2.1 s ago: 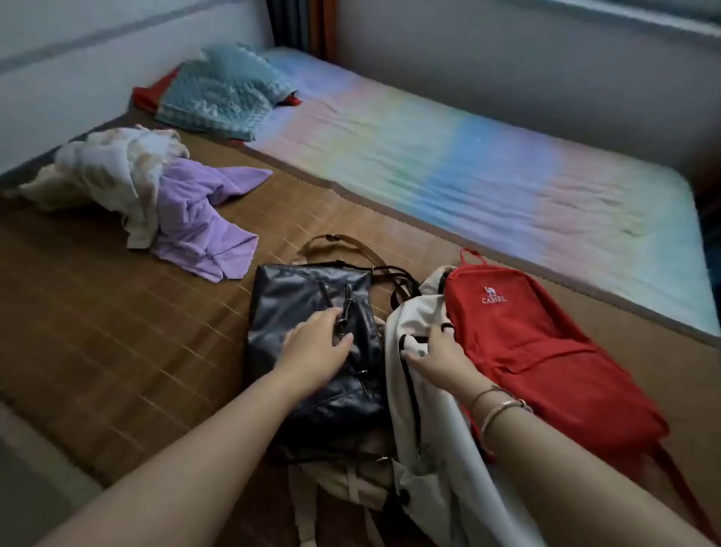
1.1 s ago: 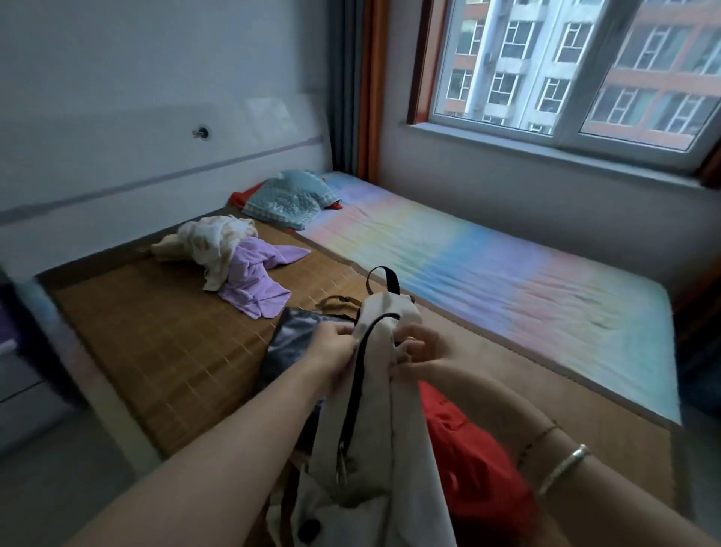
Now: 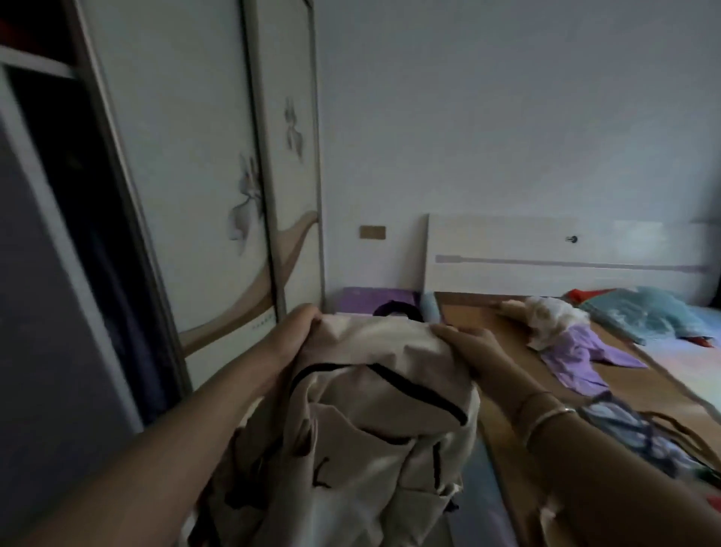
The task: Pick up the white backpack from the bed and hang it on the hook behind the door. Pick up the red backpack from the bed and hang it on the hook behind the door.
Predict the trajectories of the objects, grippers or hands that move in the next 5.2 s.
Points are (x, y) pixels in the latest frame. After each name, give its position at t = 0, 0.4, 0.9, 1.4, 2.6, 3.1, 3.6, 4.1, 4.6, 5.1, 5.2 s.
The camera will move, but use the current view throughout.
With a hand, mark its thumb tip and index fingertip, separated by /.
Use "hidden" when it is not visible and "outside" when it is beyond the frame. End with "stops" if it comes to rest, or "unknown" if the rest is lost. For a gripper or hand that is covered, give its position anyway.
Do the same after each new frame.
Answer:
white backpack: (355, 451) outside hidden hidden hidden hidden hidden hidden hidden hidden hidden
left hand: (324, 317)/(326, 330) outside/(18, 390) unknown
right hand: (431, 329)/(430, 341) (27, 368)/outside unknown

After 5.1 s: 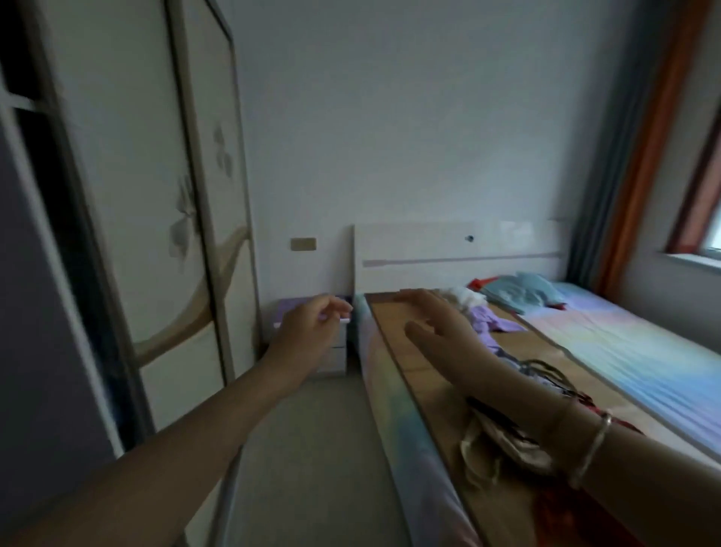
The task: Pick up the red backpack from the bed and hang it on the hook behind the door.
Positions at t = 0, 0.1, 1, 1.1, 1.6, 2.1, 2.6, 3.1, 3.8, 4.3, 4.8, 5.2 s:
red backpack: (580, 513) (580, 513) (580, 513) (580, 513) (580, 513) (608, 432) (589, 389) (692, 450) hidden hidden hidden hidden
left hand: (334, 314)/(353, 311) (382, 318)/(398, 316) (522, 375)/(531, 379) (532, 377)/(540, 382) (525, 393)/(531, 398) (569, 399)/(553, 386) (592, 351)/(608, 352) (679, 349)/(718, 351) unknown
right hand: (408, 326)/(389, 295) (444, 333)/(431, 307) (593, 413)/(587, 408) (600, 416)/(592, 411) (565, 406)/(559, 408) (592, 387)/(579, 387) (643, 352)/(629, 343) outside unknown

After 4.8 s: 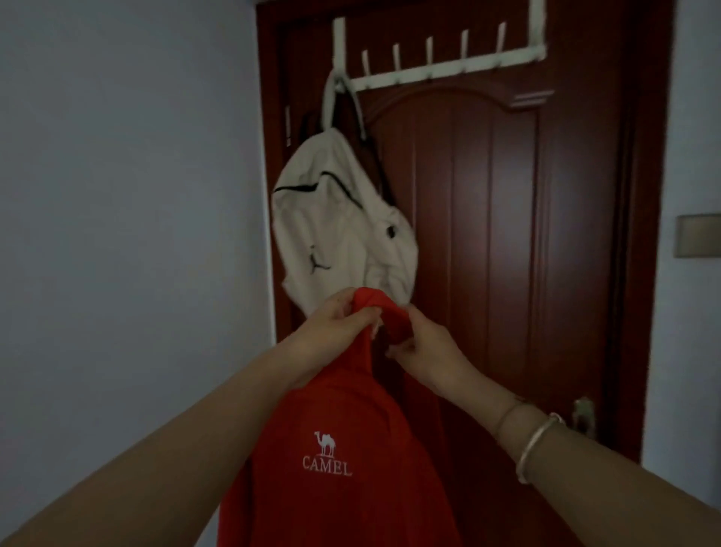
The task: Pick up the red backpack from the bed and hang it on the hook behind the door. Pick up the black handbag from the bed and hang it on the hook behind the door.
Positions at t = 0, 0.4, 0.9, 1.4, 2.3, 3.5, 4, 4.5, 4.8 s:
red backpack: (338, 496) (414, 271) (393, 179) (380, 146) (386, 199) (483, 220) hidden hidden hidden
left hand: (378, 310)/(384, 309) (409, 150)/(415, 166) (366, 69)/(370, 75) (372, 50)/(383, 32) (378, 99)/(379, 88) outside unknown
right hand: (394, 347)/(384, 324) (451, 216)/(456, 208) (413, 110)/(406, 93) (400, 70)/(404, 54) (433, 118)/(426, 103) unknown

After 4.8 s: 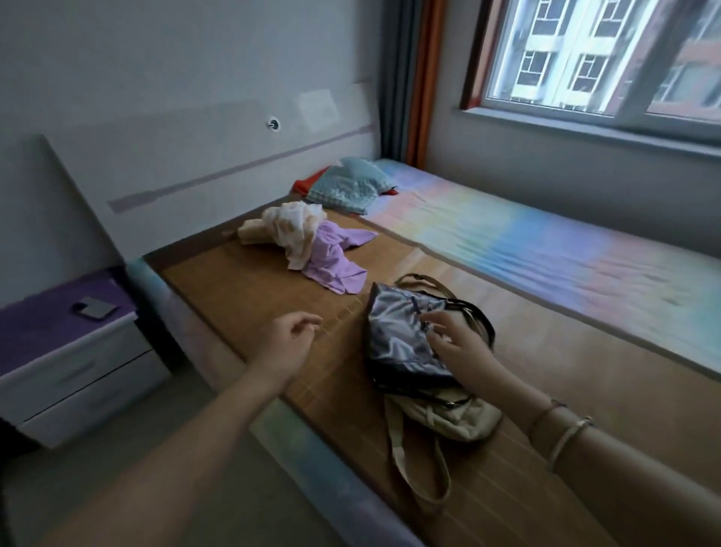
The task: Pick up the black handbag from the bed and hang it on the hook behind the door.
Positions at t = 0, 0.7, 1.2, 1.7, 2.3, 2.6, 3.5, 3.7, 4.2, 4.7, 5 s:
black handbag: (406, 336) (406, 336) (396, 345) (402, 330) (435, 319) (464, 320) hidden hidden hidden hidden hidden
left hand: (308, 325)/(323, 322) (442, 342)/(448, 337) (464, 376)/(465, 366) (467, 353)/(464, 342) (482, 246)/(495, 222) (528, 223)/(517, 221) unknown
right hand: (424, 329)/(416, 317) (495, 354)/(492, 354) (487, 354)/(496, 351) (484, 314)/(485, 308) (516, 242)/(497, 225) (565, 235)/(552, 211) unknown

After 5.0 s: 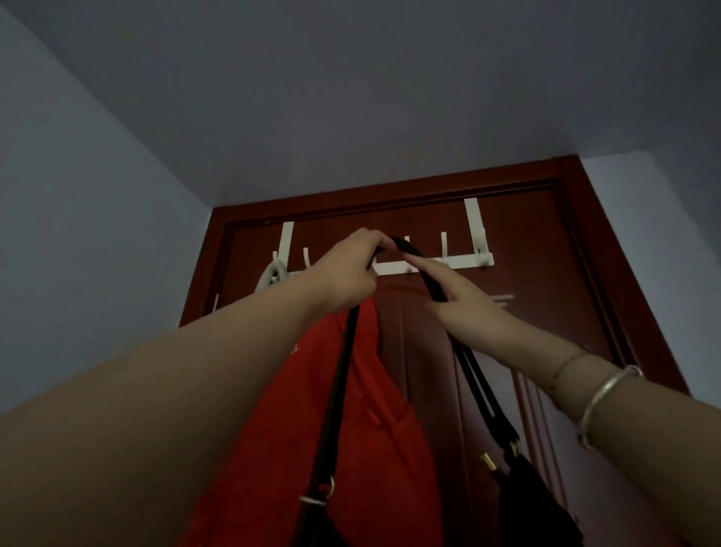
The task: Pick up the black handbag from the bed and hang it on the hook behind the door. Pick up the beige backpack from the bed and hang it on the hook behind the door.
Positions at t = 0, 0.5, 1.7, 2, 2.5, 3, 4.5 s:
black handbag: (530, 513) (436, 374) outside stops
left hand: (370, 268)/(394, 243) (384, 254)/(404, 228) (413, 377)/(428, 375) (482, 522)/(517, 535) unknown
right hand: (429, 303)/(402, 248) (410, 265)/(403, 236) (477, 381)/(466, 367) (634, 536)/(592, 487) unknown

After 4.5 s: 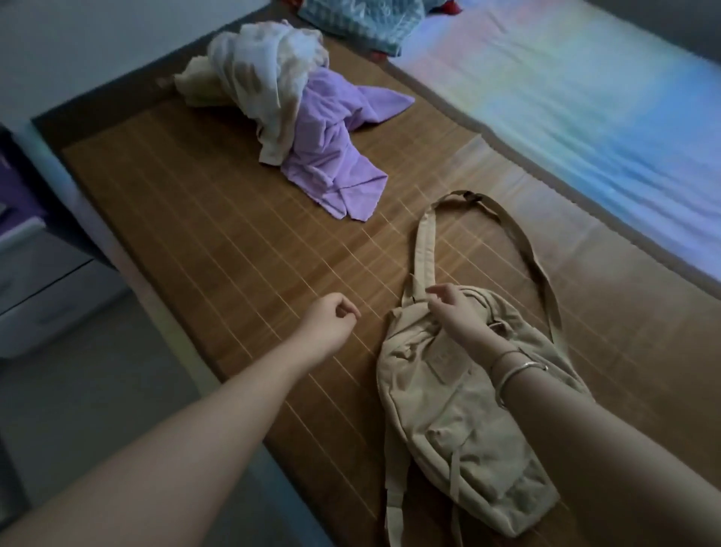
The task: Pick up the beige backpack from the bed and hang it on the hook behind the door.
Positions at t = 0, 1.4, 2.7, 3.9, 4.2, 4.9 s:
beige backpack: (473, 406) outside hidden hidden hidden hidden
left hand: (351, 312)/(360, 313) outside/(718, 435) unknown
right hand: (431, 298)/(426, 288) outside unknown

